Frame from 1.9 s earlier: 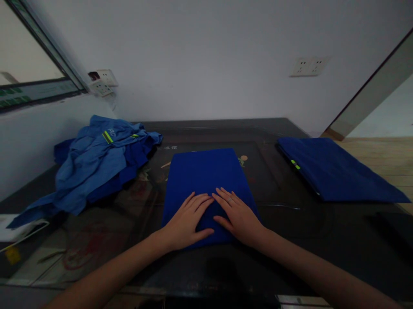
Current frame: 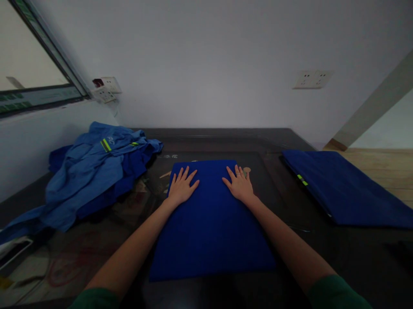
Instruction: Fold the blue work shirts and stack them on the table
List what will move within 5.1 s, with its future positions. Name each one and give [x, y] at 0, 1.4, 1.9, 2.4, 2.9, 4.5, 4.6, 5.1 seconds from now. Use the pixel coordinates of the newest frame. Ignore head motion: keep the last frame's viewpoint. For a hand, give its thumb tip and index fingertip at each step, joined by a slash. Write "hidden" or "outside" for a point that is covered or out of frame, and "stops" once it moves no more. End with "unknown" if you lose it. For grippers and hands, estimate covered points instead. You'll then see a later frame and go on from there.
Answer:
folded dark blue work shirt: [210, 209] [210, 209] [214, 215] [283, 193] [370, 177] [360, 186] stops
left hand: [199, 181]/[196, 171] [163, 189]/[164, 183] [180, 180]/[180, 178] [236, 161]/[236, 151] [308, 146]/[309, 136] [293, 205]/[304, 194] [226, 180]/[233, 172] [88, 180]/[63, 178]
right hand: [223, 178]/[228, 167] [267, 227]/[261, 207] [263, 241]/[252, 219] [343, 200]/[327, 183] outside [355, 196]/[350, 188] [332, 198]/[325, 189] [233, 221]/[223, 214]

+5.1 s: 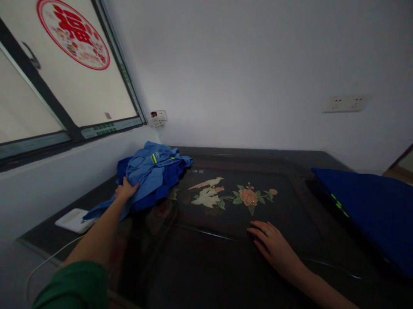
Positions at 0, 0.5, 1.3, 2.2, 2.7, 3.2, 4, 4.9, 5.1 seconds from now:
light blue shirt with reflective stripe: [145, 173] [149, 173] [237, 234] [252, 244] [251, 263] [258, 279] [224, 292] outside outside
left hand: [140, 183]/[126, 180] [143, 151]/[144, 146] [268, 238]/[280, 237] unknown
right hand: [257, 240]/[246, 231] [257, 241]/[247, 232] [274, 220]/[266, 225] [294, 216]/[289, 199] outside [293, 242]/[284, 228] [230, 212]/[227, 207] [262, 190]/[260, 189] [273, 193]/[273, 191]

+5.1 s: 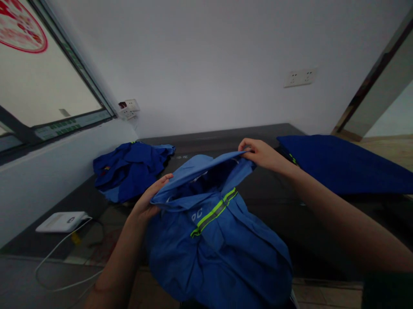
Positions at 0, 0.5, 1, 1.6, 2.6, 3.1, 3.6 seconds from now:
left hand: [171, 182]/[172, 177] [179, 218]/[175, 216] [166, 200]/[167, 191] [168, 202]/[177, 189] [163, 207]/[161, 200] [167, 202]/[165, 199] [162, 195]/[160, 194]
right hand: [240, 156]/[240, 154] [237, 173]/[238, 172] [237, 176]/[238, 175] [236, 182]/[233, 178] [245, 185]/[237, 179] [231, 185]/[226, 182] [223, 183]/[220, 181]

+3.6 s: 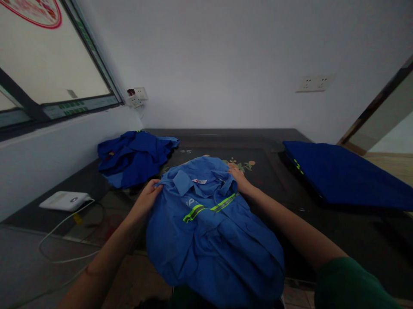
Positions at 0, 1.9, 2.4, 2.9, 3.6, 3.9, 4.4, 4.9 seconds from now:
light blue shirt with reflective stripe: [210, 230] [244, 94] [228, 162] [222, 190] [220, 204] stops

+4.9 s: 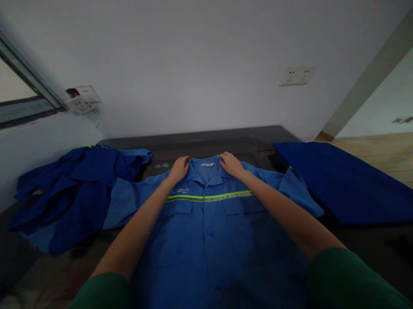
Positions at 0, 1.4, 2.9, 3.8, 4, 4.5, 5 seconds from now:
left hand: [186, 163]/[189, 158] [189, 160]/[193, 159] [194, 164]/[194, 165] [200, 172]/[203, 172] [210, 180]/[213, 173] [206, 182]/[210, 177] [201, 183]/[201, 174]
right hand: [222, 162]/[218, 159] [218, 157]/[215, 154] [219, 164]/[219, 164] [217, 171]/[211, 169] [217, 171]/[212, 169] [212, 176]/[212, 173] [208, 179]/[213, 170]

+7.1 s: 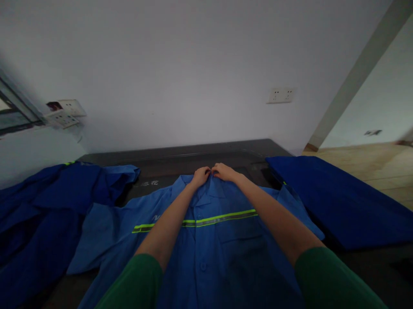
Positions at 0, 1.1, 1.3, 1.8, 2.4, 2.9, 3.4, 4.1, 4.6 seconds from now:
light blue shirt with reflective stripe: [203, 266] [203, 268] [203, 268] [203, 267] [204, 268] [204, 268] [204, 268] [199, 277] [196, 284]
left hand: [209, 172]/[212, 172] [212, 171]/[213, 173] [212, 171]/[214, 174] [210, 176]/[213, 175] [201, 180]/[207, 173] [161, 205]/[164, 194] [147, 196]/[148, 188] [84, 216]/[84, 214] [84, 224]/[81, 208]
right hand: [214, 174]/[211, 174] [223, 174]/[220, 173] [219, 174]/[216, 172] [216, 177]/[216, 172] [213, 182]/[214, 173] [219, 189]/[217, 180] [223, 200]/[223, 187] [162, 201]/[166, 189] [163, 201]/[168, 190]

